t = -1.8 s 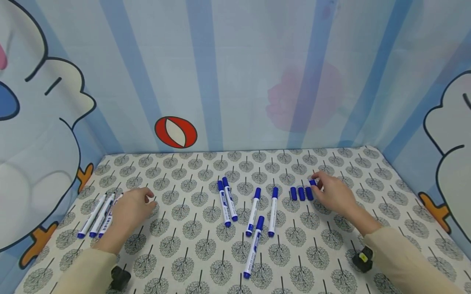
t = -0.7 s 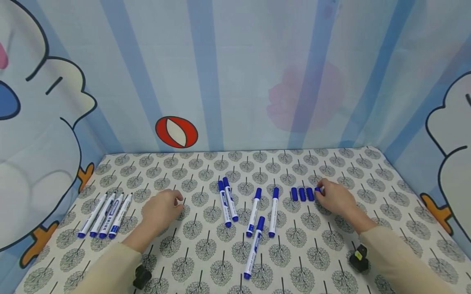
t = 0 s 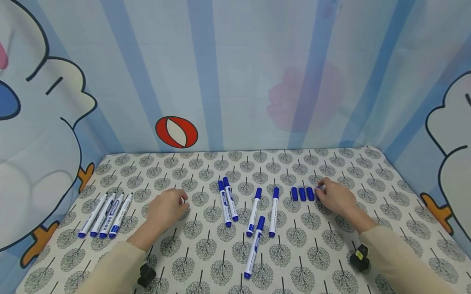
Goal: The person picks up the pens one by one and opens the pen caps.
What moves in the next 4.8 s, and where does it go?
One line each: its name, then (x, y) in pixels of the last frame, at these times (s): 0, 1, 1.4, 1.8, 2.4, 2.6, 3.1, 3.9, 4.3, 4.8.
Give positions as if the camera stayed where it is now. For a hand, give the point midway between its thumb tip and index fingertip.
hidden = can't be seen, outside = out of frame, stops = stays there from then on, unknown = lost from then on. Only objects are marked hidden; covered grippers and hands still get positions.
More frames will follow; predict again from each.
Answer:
white marker with blue print: (224, 204) (224, 204) (224, 204) (225, 204) (222, 204) (220, 204) (217, 203) (208, 196) (207, 192) (209, 190)
left hand: (191, 199) (212, 194) (220, 192) (225, 194) (224, 201) (222, 202) (219, 200) (211, 192) (209, 190) (210, 187)
right hand: (311, 184) (303, 180) (296, 182) (293, 182) (290, 183) (291, 183) (293, 182) (291, 181) (289, 181) (280, 183)

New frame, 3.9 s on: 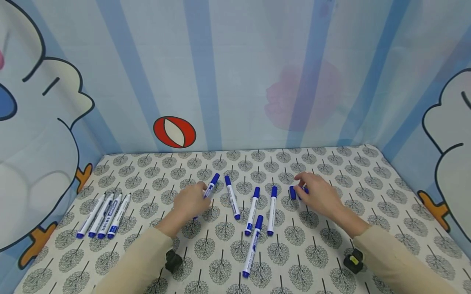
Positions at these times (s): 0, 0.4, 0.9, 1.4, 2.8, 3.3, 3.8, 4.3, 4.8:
white marker with blue print: (206, 196) (205, 192) (208, 189) (219, 190) (243, 202) (242, 202) (242, 204) (241, 206) (217, 200)
blue marker cap: (215, 179) (218, 178) (224, 178) (236, 183) (264, 201) (264, 201) (264, 202) (264, 204) (284, 197)
left hand: (209, 192) (208, 189) (209, 186) (217, 189) (239, 199) (239, 201) (239, 202) (235, 202) (215, 197)
right hand: (290, 180) (287, 180) (278, 182) (267, 187) (255, 198) (255, 199) (255, 201) (259, 201) (272, 196)

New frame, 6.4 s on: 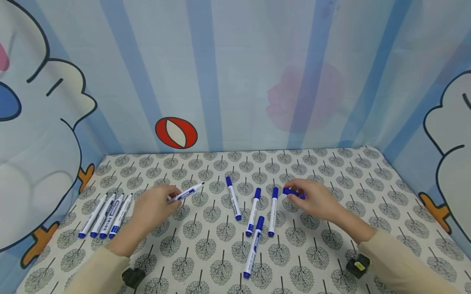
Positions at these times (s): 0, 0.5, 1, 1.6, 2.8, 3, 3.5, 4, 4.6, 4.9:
white marker with blue print: (183, 194) (167, 195) (151, 198) (135, 206) (134, 209) (134, 210) stops
blue marker cap: (291, 193) (298, 190) (303, 188) (309, 188) (306, 190) (305, 190) (305, 191) (305, 191) (311, 186) (313, 184)
left hand: (185, 196) (171, 196) (157, 198) (142, 205) (139, 211) (138, 212) (139, 209) (146, 202) (167, 197) (177, 198)
right hand: (282, 189) (288, 187) (293, 186) (299, 185) (297, 188) (297, 189) (296, 189) (297, 189) (302, 184) (305, 182)

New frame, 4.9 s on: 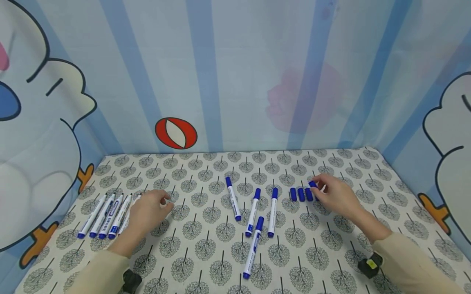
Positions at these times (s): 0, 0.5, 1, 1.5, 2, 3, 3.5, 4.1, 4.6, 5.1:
blue marker cap: (313, 185) (319, 184) (324, 187) (326, 189) (326, 190) (325, 193) stops
blue marker cap: (228, 181) (228, 181) (228, 181) (228, 181) (228, 181) (228, 181) (229, 181) (236, 182) stops
left hand: (177, 198) (191, 201) (204, 202) (213, 199) (220, 198) (232, 192) (234, 197) (230, 199) (229, 197) (225, 196)
right hand: (305, 183) (312, 183) (315, 186) (318, 188) (317, 188) (319, 180) (312, 179) (305, 181) (298, 181) (292, 182)

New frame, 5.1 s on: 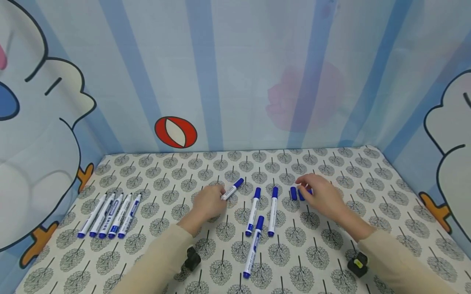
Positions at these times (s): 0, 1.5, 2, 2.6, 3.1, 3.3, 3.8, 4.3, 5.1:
white marker with blue print: (227, 195) (230, 196) (235, 200) (243, 204) (244, 203) (244, 202) (244, 203) (243, 205) (218, 204)
blue marker cap: (238, 183) (246, 189) (252, 196) (263, 201) (265, 200) (264, 200) (263, 201) (263, 202) (289, 195)
left hand: (225, 195) (224, 196) (228, 198) (236, 201) (238, 199) (238, 199) (237, 201) (238, 202) (214, 199)
right hand: (292, 182) (271, 190) (264, 191) (257, 196) (256, 200) (255, 199) (255, 199) (256, 201) (278, 195)

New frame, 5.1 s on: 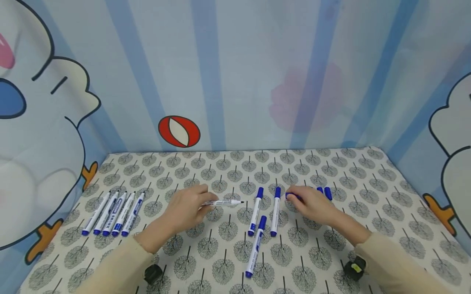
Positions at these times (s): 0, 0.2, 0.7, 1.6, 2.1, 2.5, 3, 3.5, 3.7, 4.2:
white marker with blue print: (221, 203) (222, 201) (216, 198) (198, 199) (187, 198) (177, 198) (164, 200) (154, 204) (153, 207) (148, 208)
blue marker cap: (291, 195) (289, 194) (287, 194) (294, 193) (298, 192) (301, 191) (304, 191) stops
left hand: (217, 199) (218, 197) (213, 197) (197, 199) (188, 198) (179, 197) (168, 200) (158, 206) (157, 209) (152, 209)
right hand: (281, 195) (278, 192) (278, 191) (285, 190) (290, 189) (293, 188) (295, 188) stops

